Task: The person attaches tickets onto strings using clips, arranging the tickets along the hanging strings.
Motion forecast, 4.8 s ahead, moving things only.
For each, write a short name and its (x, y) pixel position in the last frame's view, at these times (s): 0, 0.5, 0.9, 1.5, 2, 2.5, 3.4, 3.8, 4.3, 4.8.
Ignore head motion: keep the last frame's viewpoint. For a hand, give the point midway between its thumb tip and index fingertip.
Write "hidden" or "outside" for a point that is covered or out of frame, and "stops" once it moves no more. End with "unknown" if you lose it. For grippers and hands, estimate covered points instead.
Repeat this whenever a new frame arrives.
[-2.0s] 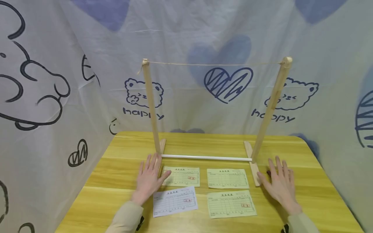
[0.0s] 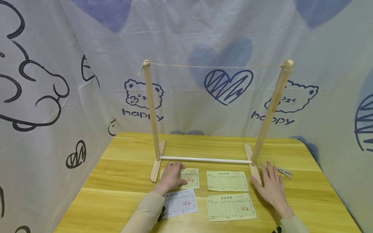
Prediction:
small pale yellow ticket with red stamp: (181, 179) (180, 178) (181, 177) (180, 169) (181, 166) stops
left hand: (185, 172) (185, 171) (184, 167) (179, 160) (178, 157) (177, 155) stops

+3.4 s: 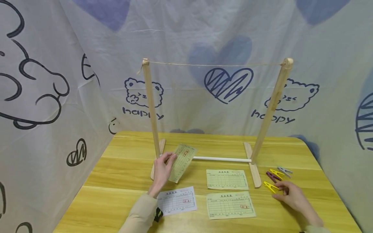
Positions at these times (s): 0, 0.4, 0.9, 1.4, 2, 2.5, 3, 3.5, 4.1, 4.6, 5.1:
small pale yellow ticket with red stamp: (181, 163) (181, 163) (181, 163) (181, 162) (181, 160) (179, 157) (178, 154) (178, 149) (176, 143) (175, 139) (173, 135)
yellow clothespin: (271, 187) (271, 186) (271, 185) (270, 183) (269, 177) (269, 169) (264, 161) (256, 151) (243, 137) (232, 125) (229, 112)
left hand: (176, 153) (176, 153) (176, 153) (175, 152) (173, 150) (172, 148) (171, 144) (171, 140) (168, 135) (167, 131) (164, 127)
right hand: (268, 186) (267, 186) (267, 185) (266, 183) (266, 177) (266, 169) (263, 161) (257, 149) (244, 135) (234, 122) (229, 110)

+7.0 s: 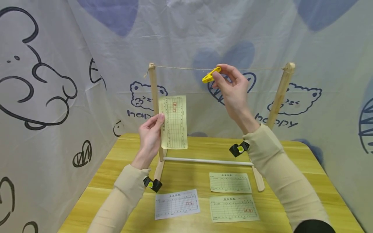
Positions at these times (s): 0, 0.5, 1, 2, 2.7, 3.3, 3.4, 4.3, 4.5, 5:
small pale yellow ticket with red stamp: (174, 122) (172, 118) (172, 115) (172, 106) (172, 103) (171, 102) (171, 101) stops
yellow clothespin: (212, 75) (201, 68) (194, 64) (183, 59) (178, 58) (174, 60) (174, 60) (170, 64) (170, 65) (171, 68)
left hand: (162, 115) (161, 111) (161, 107) (161, 98) (160, 96) (160, 95) stops
right hand: (212, 74) (201, 66) (194, 62) (182, 56) (176, 54) (171, 54) (171, 54) (167, 56) (167, 57) (167, 60)

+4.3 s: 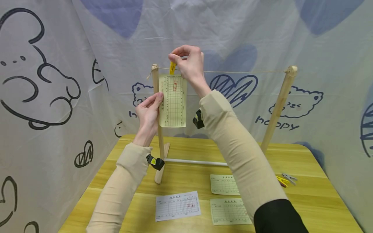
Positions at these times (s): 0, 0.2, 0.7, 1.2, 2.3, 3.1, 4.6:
left hand: (162, 94) (162, 94) (162, 94) (162, 94) (162, 95) (166, 116) (174, 156)
right hand: (170, 58) (170, 59) (170, 62) (169, 64) (169, 64) (183, 65) (240, 144)

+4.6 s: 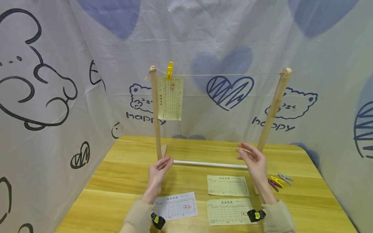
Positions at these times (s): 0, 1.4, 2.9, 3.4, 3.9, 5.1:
white ticket with red stamp: (176, 206) (176, 206) (179, 199) stops
left hand: (171, 157) (182, 187) (183, 187) stops
right hand: (236, 145) (260, 178) (260, 181) stops

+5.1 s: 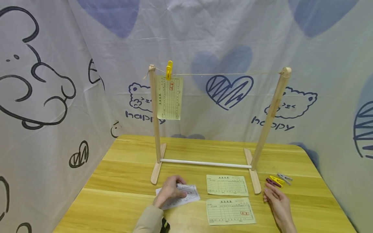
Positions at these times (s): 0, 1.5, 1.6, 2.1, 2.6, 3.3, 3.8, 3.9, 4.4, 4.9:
right hand: (259, 181) (272, 184) (272, 183) (269, 184) (268, 184) (266, 185) (265, 185) (265, 185) (267, 183) (270, 179)

